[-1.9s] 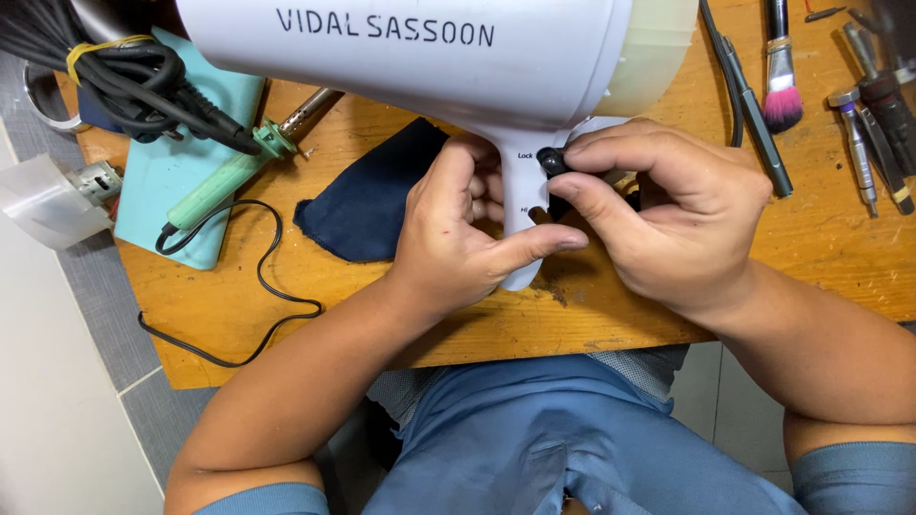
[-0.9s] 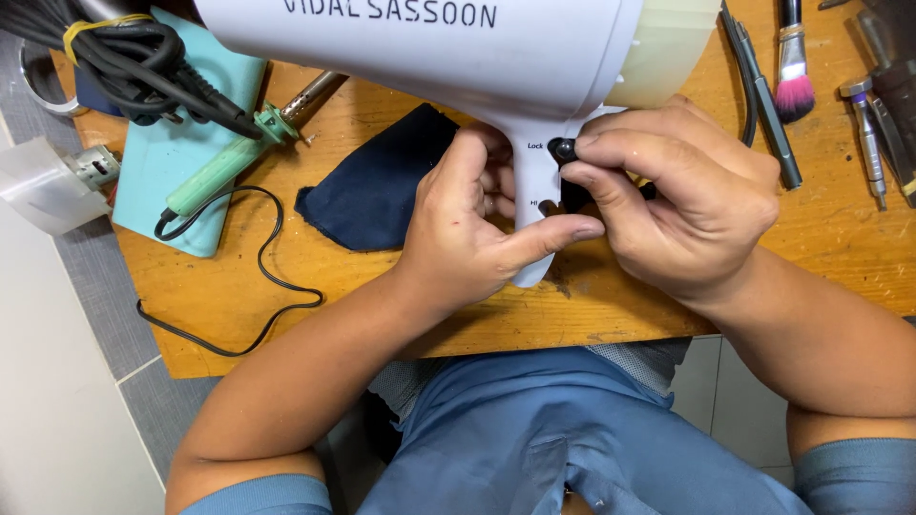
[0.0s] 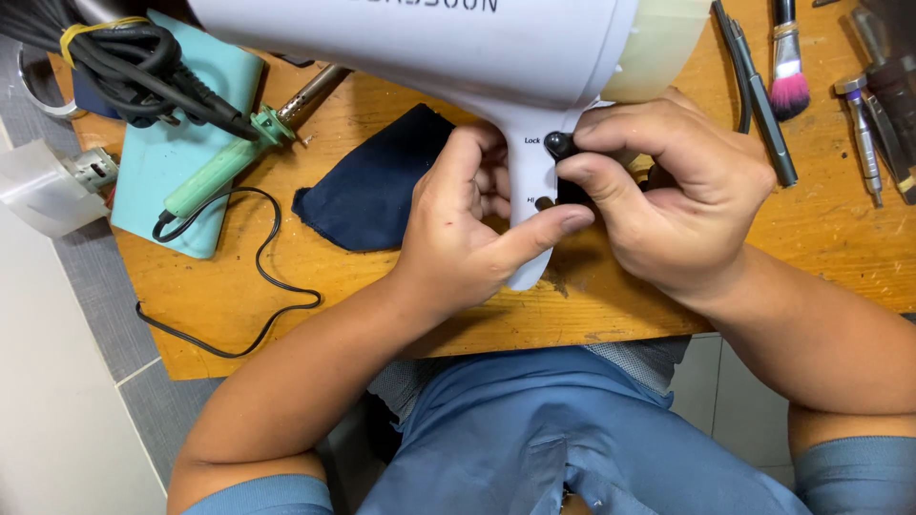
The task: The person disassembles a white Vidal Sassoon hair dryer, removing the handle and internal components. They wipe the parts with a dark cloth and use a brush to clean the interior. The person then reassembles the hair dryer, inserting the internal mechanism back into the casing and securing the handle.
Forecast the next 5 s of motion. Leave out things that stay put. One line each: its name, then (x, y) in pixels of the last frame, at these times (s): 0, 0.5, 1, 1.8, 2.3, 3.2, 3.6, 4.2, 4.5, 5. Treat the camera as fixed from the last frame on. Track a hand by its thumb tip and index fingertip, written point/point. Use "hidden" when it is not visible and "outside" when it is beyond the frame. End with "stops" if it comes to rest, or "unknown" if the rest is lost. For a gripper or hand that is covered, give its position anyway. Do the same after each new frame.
white Vidal Sassoon hair dryer: (479, 46) (498, 40) (552, 66) (540, 78) (544, 84) (561, 68) (563, 68) (555, 75) stops
small black lock button: (560, 145) (497, 99) (477, 137) (478, 145) (472, 152) (519, 173) (514, 172) (487, 164) (480, 156) (483, 155)
black wired switch block: hidden (558, 170) (563, 205) (556, 211) (556, 213) (559, 190) (551, 198) (560, 209) stops
left hand: (579, 221)/(519, 158) (483, 141)/(522, 119) (455, 141)/(523, 186) (456, 132)/(525, 178) (452, 144)/(522, 174) (511, 193)/(515, 178) (499, 175)/(509, 186) (473, 158)/(520, 176) (464, 148)/(515, 178) (466, 147)/(516, 177)
right hand: (569, 152)/(587, 146) (576, 155)/(592, 129) (552, 207)/(580, 157) (547, 215)/(566, 170) (551, 220)/(572, 155) (551, 194)/(571, 154) (551, 198)/(571, 163) (552, 216)/(584, 186) (551, 217)/(567, 173) (550, 218)/(560, 166)

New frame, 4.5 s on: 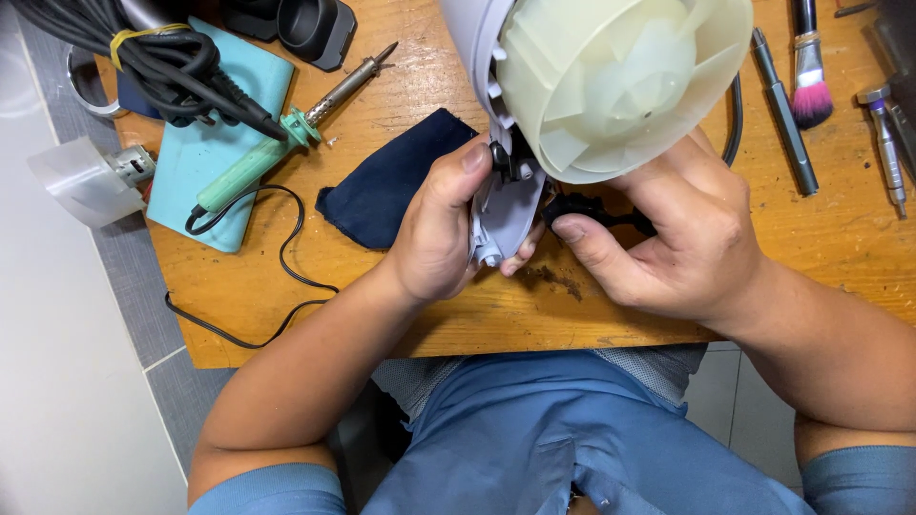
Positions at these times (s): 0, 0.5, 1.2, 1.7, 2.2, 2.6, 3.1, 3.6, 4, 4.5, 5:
white Vidal Sassoon hair dryer: (572, 83) (571, 80) (568, 72) (563, 68) (562, 64) (548, 60) (532, 24) (526, 18) (515, 9) (531, 19) (541, 28)
small black lock button: (499, 156) (503, 155) (512, 156) (548, 170) (554, 171) (566, 169) (580, 155) (581, 148) (577, 150) (582, 161) (582, 163)
left hand: (485, 148)/(533, 179) (487, 147)/(534, 178) (501, 153)/(533, 170) (537, 172)/(557, 151) (533, 173)/(560, 173) (523, 167)/(551, 176) (546, 176)/(569, 176) (555, 178)/(578, 163) (553, 181)/(567, 177) (558, 194)/(565, 198) (561, 197)/(576, 187)
right hand: (568, 217)/(585, 175) (567, 218)/(578, 167) (569, 213)/(591, 180) (558, 193)/(580, 168) (562, 195)/(583, 168) (573, 185)/(604, 172) (581, 168)/(605, 154) (586, 159)/(603, 140) (578, 169)/(598, 151) (587, 180)/(608, 157) (589, 179)/(607, 147)

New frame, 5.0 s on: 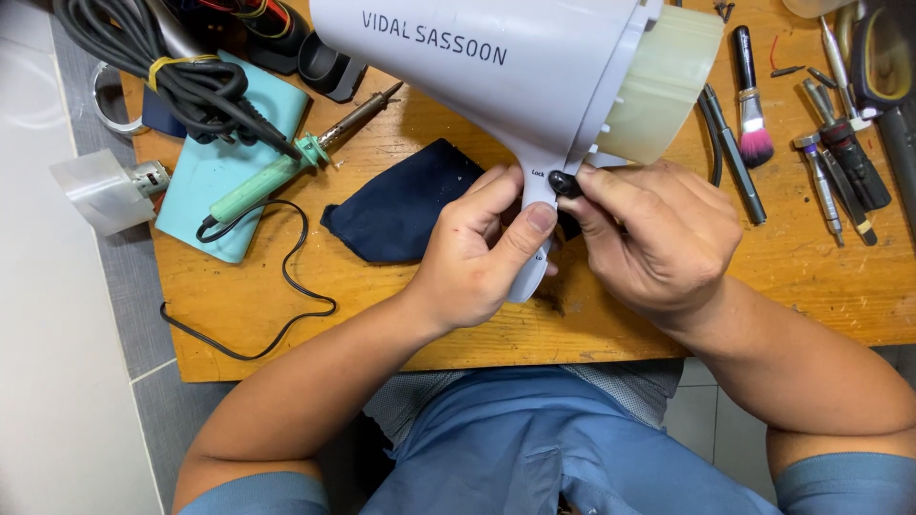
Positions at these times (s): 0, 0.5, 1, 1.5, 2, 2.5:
white Vidal Sassoon hair dryer: (530, 72) (519, 75) (450, 54) (424, 63) (407, 49) (413, 60)
small black lock button: (564, 183) (516, 156) (480, 113) (493, 119) (492, 118) (501, 119)
black wired switch block: hidden (567, 208) (564, 173) (534, 173) (538, 168) (546, 170)
left hand: (546, 212)/(559, 206) (495, 187)/(530, 187) (470, 157)/(500, 130) (491, 160)/(511, 131) (494, 154)/(503, 141) (502, 158)/(512, 143)
right hand: (570, 197)/(585, 171) (629, 182)/(628, 122) (574, 210)/(576, 163) (550, 206)/(560, 165) (777, 115)/(784, 95) (766, 107)/(783, 110)

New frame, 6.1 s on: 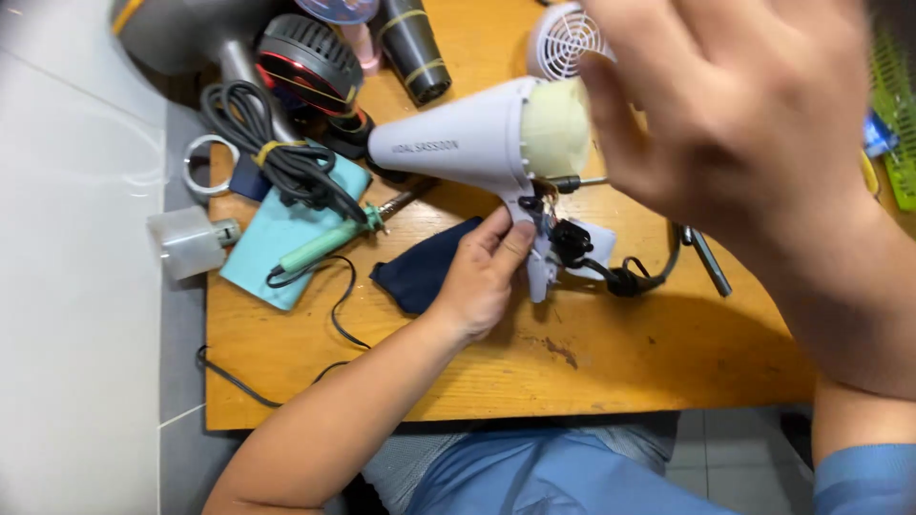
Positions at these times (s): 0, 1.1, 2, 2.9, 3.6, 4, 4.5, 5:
white Vidal Sassoon hair dryer: (487, 143) (491, 171) (498, 179) (512, 191) (510, 210) (515, 209) (546, 207) (541, 206)
small black lock button: (531, 205) (538, 224) (550, 222) hidden hidden hidden (524, 249) (522, 255)
black wired switch block: (570, 240) (571, 257) (576, 257) (563, 270) (591, 292) (615, 282) (629, 274) (594, 288)
left hand: (529, 225)/(542, 222) (542, 255)/(540, 221) (557, 273)/(551, 235) (553, 268)/(567, 224) (544, 283)/(564, 236) (546, 267)/(568, 241) (546, 256)/(572, 252) (542, 252)/(551, 208)
right hand: (592, 36)/outside (570, 281)/(582, 243) (583, 277)/(590, 245) (568, 293)/(575, 266) (574, 307)/(582, 249) (604, 290)/(600, 242) (628, 281)/(611, 237) (591, 296)/(580, 248)

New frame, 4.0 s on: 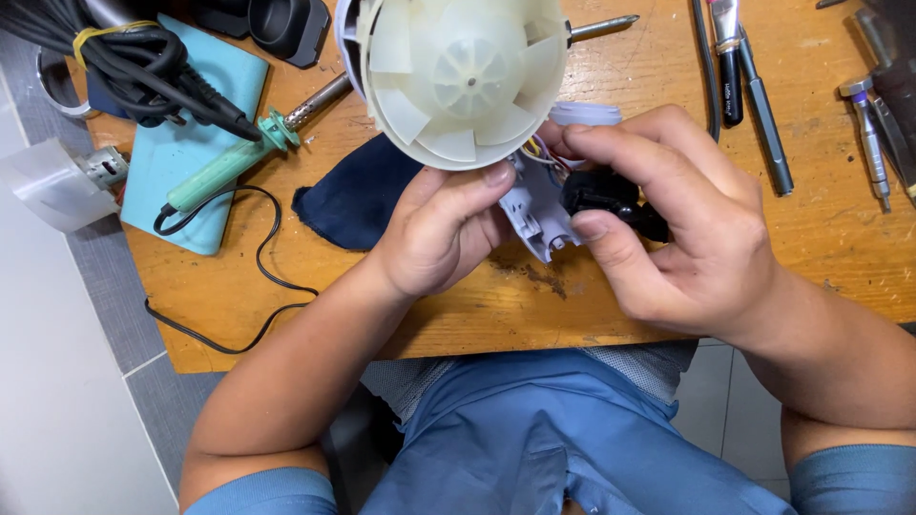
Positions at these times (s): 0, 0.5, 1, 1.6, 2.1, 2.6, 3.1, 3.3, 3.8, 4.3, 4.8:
white Vidal Sassoon hair dryer: (458, 83) (499, 76) (495, 74) (509, 67) (519, 69) (534, 71) (536, 75) (538, 72) (510, 73) (481, 66) (466, 72)
small black lock button: hidden (471, 148) (468, 159) (466, 172) (479, 180) (477, 182) hidden hidden hidden hidden hidden
black wired switch block: (600, 196) (622, 182) (571, 203) (582, 211) (575, 214) (568, 215) (589, 224) (588, 220) (587, 209) hidden hidden
left hand: (507, 172)/(546, 127) (498, 159)/(549, 144) (494, 153)/(518, 74) (520, 150)/(535, 120) (521, 157)/(528, 114) (517, 161)/(524, 113) (492, 159)/(534, 158) (495, 164)/(544, 152) (504, 177)/(536, 123) (509, 190)/(528, 120) (528, 209)/(506, 104)
right hand: (582, 210)/(579, 131) (618, 195)/(598, 120) (566, 216)/(549, 142) (573, 228)/(557, 151) (568, 227)/(554, 156) (558, 231)/(557, 154) (562, 214)/(564, 146) (565, 208)/(565, 150) (545, 182)/(555, 126) (549, 155)/(560, 123) (558, 158)/(572, 146)

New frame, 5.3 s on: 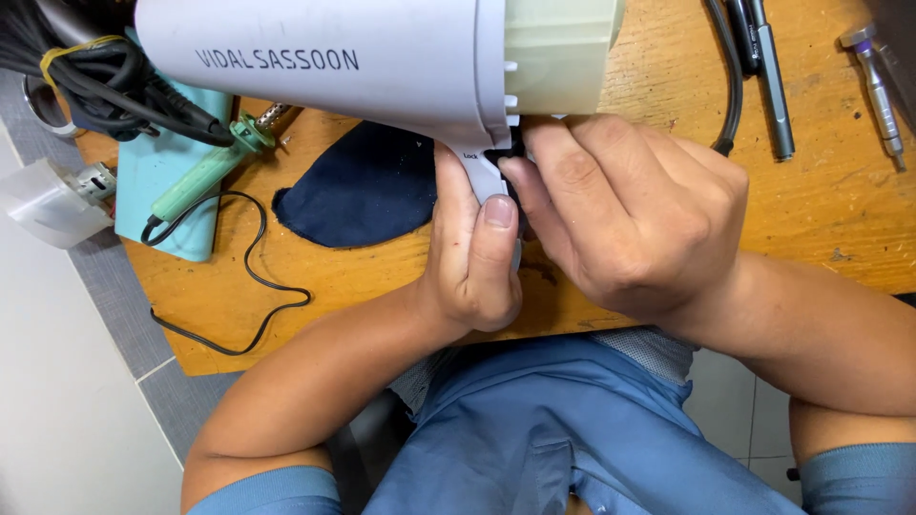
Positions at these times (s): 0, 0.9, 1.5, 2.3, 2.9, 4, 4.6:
white Vidal Sassoon hair dryer: (415, 64) (472, 61) (464, 70) (470, 32) (442, 41) (419, 67) (419, 64)
black wired switch block: hidden (575, 191) (565, 203) (562, 189) (577, 165) hidden hidden
left hand: (502, 204)/(471, 93) (449, 191)/(491, 104) (470, 208)/(490, 105) (441, 134)/(486, 92) (463, 131)/(507, 131) (453, 182)/(474, 98) (449, 181)/(469, 97)
right hand: (517, 155)/(538, 133) (500, 220)/(493, 153) (502, 240)/(483, 166) (531, 207)/(536, 134) (524, 124)/(535, 92) (520, 152)/(527, 138) (546, 178)/(513, 134)

